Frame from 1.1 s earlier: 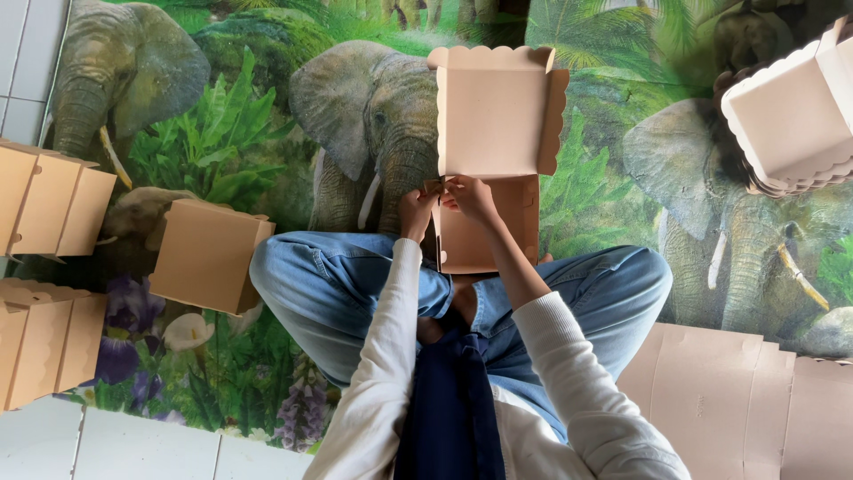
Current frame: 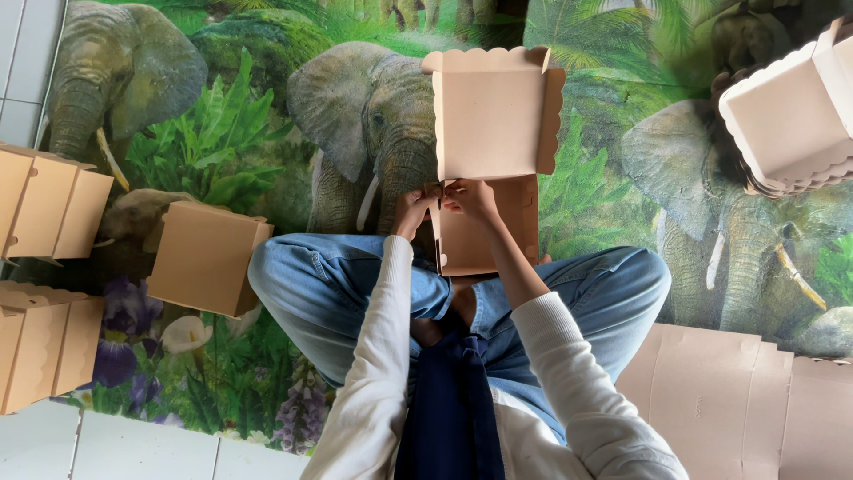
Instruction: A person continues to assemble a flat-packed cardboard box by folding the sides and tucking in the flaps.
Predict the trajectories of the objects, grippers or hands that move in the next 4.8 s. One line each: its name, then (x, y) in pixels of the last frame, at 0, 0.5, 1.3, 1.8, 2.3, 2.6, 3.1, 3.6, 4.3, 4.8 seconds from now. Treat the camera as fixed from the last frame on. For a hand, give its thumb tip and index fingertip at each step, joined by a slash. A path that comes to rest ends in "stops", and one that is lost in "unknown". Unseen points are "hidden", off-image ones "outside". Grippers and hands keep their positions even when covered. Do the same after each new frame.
right hand: (449, 193)/(448, 188) (447, 196)/(446, 189) (442, 194)/(442, 192) (442, 194)/(443, 193) (445, 193)/(443, 193) (444, 194)/(446, 191) (442, 196)/(445, 192) (438, 195)/(439, 192) (439, 193)/(437, 193) (522, 178)/(512, 170)

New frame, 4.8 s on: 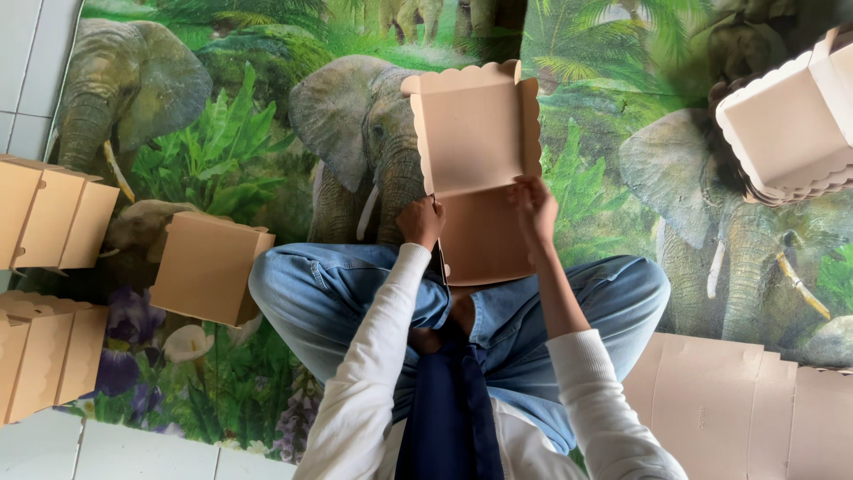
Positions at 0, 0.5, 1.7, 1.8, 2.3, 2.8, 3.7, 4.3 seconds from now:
brown cardboard box with scalloped lid: (477, 187) (484, 186) (475, 216) (474, 216) (475, 217) (478, 211) (481, 197) (484, 189)
left hand: (436, 204)/(433, 211) (444, 198)/(433, 202) (447, 229)/(422, 205) (453, 234)/(428, 193) (447, 257)/(435, 222) (435, 263)/(460, 231) (430, 235)/(446, 201) (445, 226)/(438, 206)
right hand: (522, 189)/(513, 181) (536, 171)/(538, 161) (493, 236)/(526, 202) (496, 231)/(529, 202) (508, 257)/(525, 222) (505, 262)/(503, 229) (511, 253)/(510, 217) (509, 249)/(523, 208)

